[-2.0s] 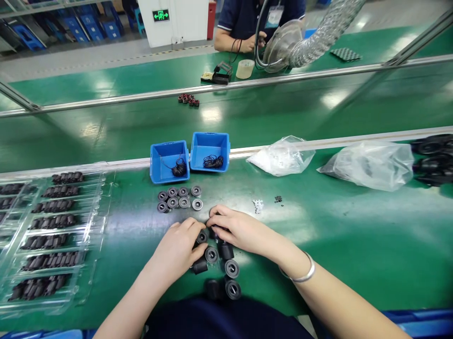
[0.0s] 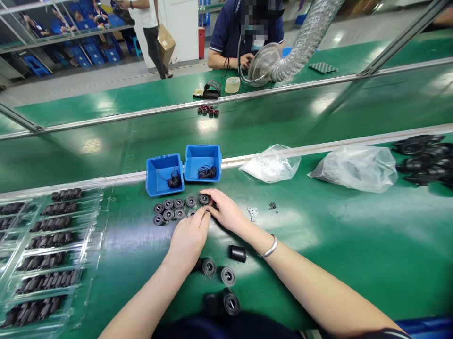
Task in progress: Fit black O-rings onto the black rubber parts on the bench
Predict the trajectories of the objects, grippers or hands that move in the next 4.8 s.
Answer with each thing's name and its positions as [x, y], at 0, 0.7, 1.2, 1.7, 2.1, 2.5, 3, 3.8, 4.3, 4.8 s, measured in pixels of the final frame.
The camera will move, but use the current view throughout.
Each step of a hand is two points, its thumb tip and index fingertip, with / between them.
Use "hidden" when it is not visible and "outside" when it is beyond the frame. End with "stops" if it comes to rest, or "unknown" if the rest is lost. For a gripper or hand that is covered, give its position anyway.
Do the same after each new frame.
black cylindrical part: [200, 224] [203, 213] stops
black cylindrical part: [148, 279] [148, 279] [148, 279] [133, 288] [111, 282] [138, 255] [152, 237] [159, 232] stops
black cylindrical part: [189, 255] [189, 255] [189, 255] [186, 249] [180, 244] [178, 237] [168, 232] stops
black cylindrical part: [194, 271] [194, 271] [194, 271] [194, 271] [194, 271] [194, 271] [194, 271] [181, 263] [182, 255] [184, 239]
black cylindrical part: [208, 267] [208, 267] [208, 267] [208, 267] [208, 267] [208, 267] [208, 258] [207, 243] [205, 240] [197, 233]
left hand: [205, 224]/[211, 214] [165, 224]/[150, 210] [159, 246]/[149, 231] [162, 277]/[158, 264] [131, 254]/[150, 251] [155, 251]/[156, 243] [158, 244]/[154, 230] [184, 269]/[183, 258] [181, 260]/[186, 251] [186, 245]/[189, 232]
right hand: [209, 206]/[200, 195] [207, 220]/[197, 191] [209, 226]/[200, 204] [188, 255]/[178, 245] [177, 237]/[173, 237] [175, 243]/[171, 236] [178, 239]/[166, 228] [207, 247]/[199, 236] [208, 239]/[202, 231] [201, 240]/[189, 228]

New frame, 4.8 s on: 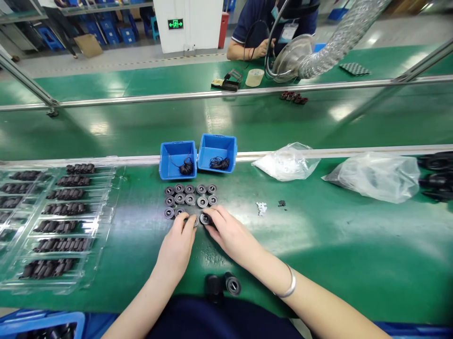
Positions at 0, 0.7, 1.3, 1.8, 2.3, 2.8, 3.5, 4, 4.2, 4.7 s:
black cylindrical part: [193, 222] [191, 213] stops
black cylindrical part: [214, 285] [213, 286] [196, 270] [180, 255] [174, 246] [165, 236] [168, 226] stops
black cylindrical part: [235, 257] [235, 257] [228, 232] [219, 228] [206, 235] [188, 236] [179, 226] stops
black cylindrical part: [232, 284] [232, 284] [232, 284] [232, 284] [232, 284] [232, 284] [232, 284] [213, 253] [209, 252] [203, 245]
black cylindrical part: [242, 245] [242, 245] [242, 245] [242, 245] [242, 245] [242, 245] [242, 245] [237, 231] [234, 234] [226, 231]
left hand: [194, 228]/[198, 216] [213, 309]/[225, 280] [201, 267]/[204, 263] [178, 247]/[187, 245] [170, 238]/[176, 237] [169, 238]/[169, 227] [213, 296]/[222, 266] [212, 251]/[220, 248] [204, 246]/[214, 245] [203, 247]/[205, 234]
right hand: [209, 225]/[200, 212] [257, 263]/[230, 242] [227, 243]/[221, 225] [223, 230]/[214, 216] [211, 234]/[202, 225] [190, 243]/[182, 231] [247, 253]/[227, 228] [242, 240]/[233, 225] [242, 233]/[228, 228] [231, 229]/[223, 223]

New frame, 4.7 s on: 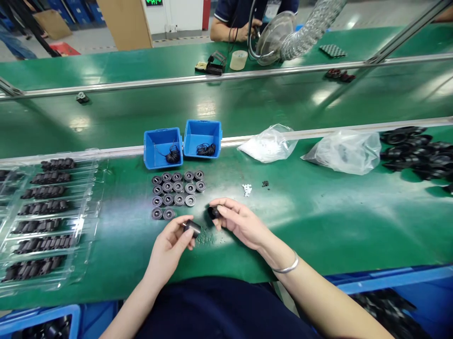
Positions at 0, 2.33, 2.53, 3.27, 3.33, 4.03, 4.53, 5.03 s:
black cylindrical part: [192, 228] [179, 211] stops
black cylindrical part: [213, 212] [191, 212] stops
black cylindrical part: hidden hidden [97, 279] [184, 236] [184, 235] [176, 225] [206, 223] [203, 209]
black cylindrical part: hidden hidden hidden [207, 216] [207, 216] [209, 214] [209, 198] [202, 197]
right hand: [217, 210]/[210, 205] [213, 201]/[208, 201] [202, 220]/[195, 211] [214, 215]/[202, 207] [214, 215]/[202, 207] [215, 213]/[205, 207] [212, 204]/[205, 190] [216, 200]/[210, 189]

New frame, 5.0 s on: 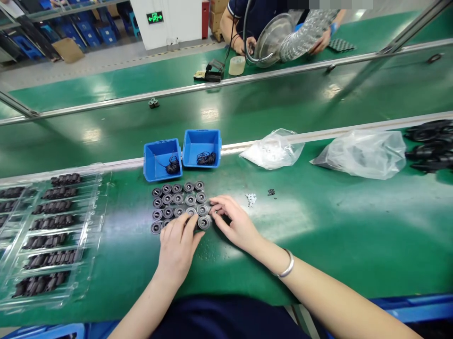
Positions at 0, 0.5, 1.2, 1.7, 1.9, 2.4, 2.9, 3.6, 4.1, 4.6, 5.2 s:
black cylindrical part: [178, 188] [178, 188] [178, 188] [178, 188] [176, 190] hidden hidden [211, 223] stops
black cylindrical part: [189, 186] [189, 186] [189, 186] [189, 186] [188, 189] hidden hidden [223, 222] stops
black cylindrical part: [178, 199] [178, 199] [178, 199] [178, 199] [177, 201] hidden hidden [215, 238] stops
black cylindrical part: [179, 211] [179, 211] [179, 211] [179, 211] [178, 213] hidden hidden [217, 255] stops
black cylindrical part: [167, 226] [167, 226] [167, 226] [167, 226] [166, 226] hidden hidden [207, 266] stops
black cylindrical part: [178, 226] [178, 226] [178, 226] [178, 226] [178, 227] [198, 253] [221, 284] [222, 279] stops
black cylindrical part: [191, 226] [191, 226] [191, 226] [191, 226] [190, 226] [214, 256] [244, 294] [239, 279] stops
black cylindrical part: [204, 222] [203, 223] [203, 223] [203, 223] [202, 224] hidden hidden [247, 267] stops
black cylindrical part: [202, 210] [244, 250] stops
bunch of small black rubber rings: hidden hidden hidden hidden hidden hidden hidden hidden [200, 161] [192, 145] [189, 150]
left hand: [199, 230]/[196, 217] [169, 234]/[147, 200] [129, 204]/[139, 187] [160, 201]/[168, 186] [162, 199]/[170, 185] [184, 220]/[185, 197] [213, 251]/[213, 222] [187, 170]/[191, 166] [191, 174]/[194, 176] [188, 158]/[182, 141] [196, 152]/[195, 145]
right hand: [216, 213]/[209, 202] [208, 200]/[202, 179] [196, 192]/[187, 171] [187, 193]/[181, 172] [180, 197]/[178, 178] [186, 216]/[181, 195] [215, 233]/[207, 209] [206, 163]/[202, 157] [200, 165]/[200, 165] [188, 147]/[194, 150] [189, 151]/[198, 156]

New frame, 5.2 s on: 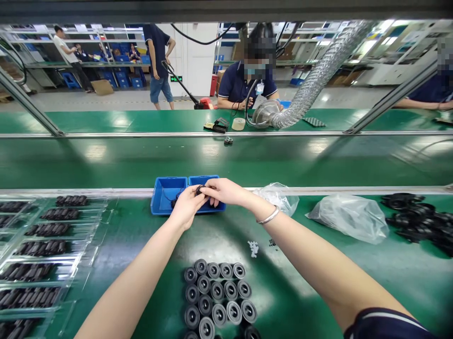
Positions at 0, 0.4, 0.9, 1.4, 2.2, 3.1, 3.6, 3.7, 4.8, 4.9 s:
bunch of small black rubber rings: [199, 190] [199, 201] [188, 228] [182, 246] [183, 247] [173, 244] [173, 249] [171, 250] [162, 246] [158, 243]
left hand: [205, 194]/[206, 186] [201, 203]/[203, 194] [192, 231]/[192, 223] [191, 257]/[189, 237] [188, 253]/[189, 234] [177, 245]/[178, 236] [178, 250]/[178, 243] [178, 250]/[178, 245] [169, 245]/[171, 235] [165, 242]/[168, 233]
right hand: [200, 191]/[207, 196] [205, 208]/[204, 206] [194, 227]/[198, 231] [188, 242]/[196, 249] [181, 243]/[193, 254] [185, 269]/[185, 244] [204, 329]/[195, 295] [212, 325]/[200, 294] [179, 299]/[186, 268] [168, 305]/[173, 273]

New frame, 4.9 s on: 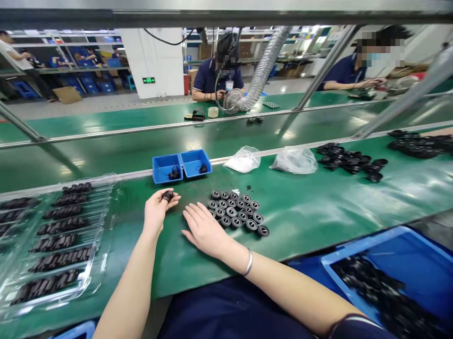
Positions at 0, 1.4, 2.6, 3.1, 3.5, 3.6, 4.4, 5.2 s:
bunch of small black rubber rings: [168, 196] [160, 235] [155, 269] hidden hidden hidden hidden hidden
small round black rubber part: hidden hidden [165, 241] [166, 240] [168, 240] [168, 239] [171, 237] [168, 229]
left hand: [173, 191]/[173, 190] [154, 236]/[164, 225] [152, 266]/[162, 255] [159, 268]/[169, 258] [161, 268]/[171, 258] [162, 267]/[172, 258] [166, 267]/[176, 257] [165, 259]/[173, 252]
right hand: [183, 232]/[183, 214] [161, 231]/[168, 233] [166, 237]/[172, 241] [165, 236]/[170, 238] [159, 235]/[164, 239] [162, 231]/[163, 237] [165, 230]/[163, 238] [175, 229]/[169, 225]

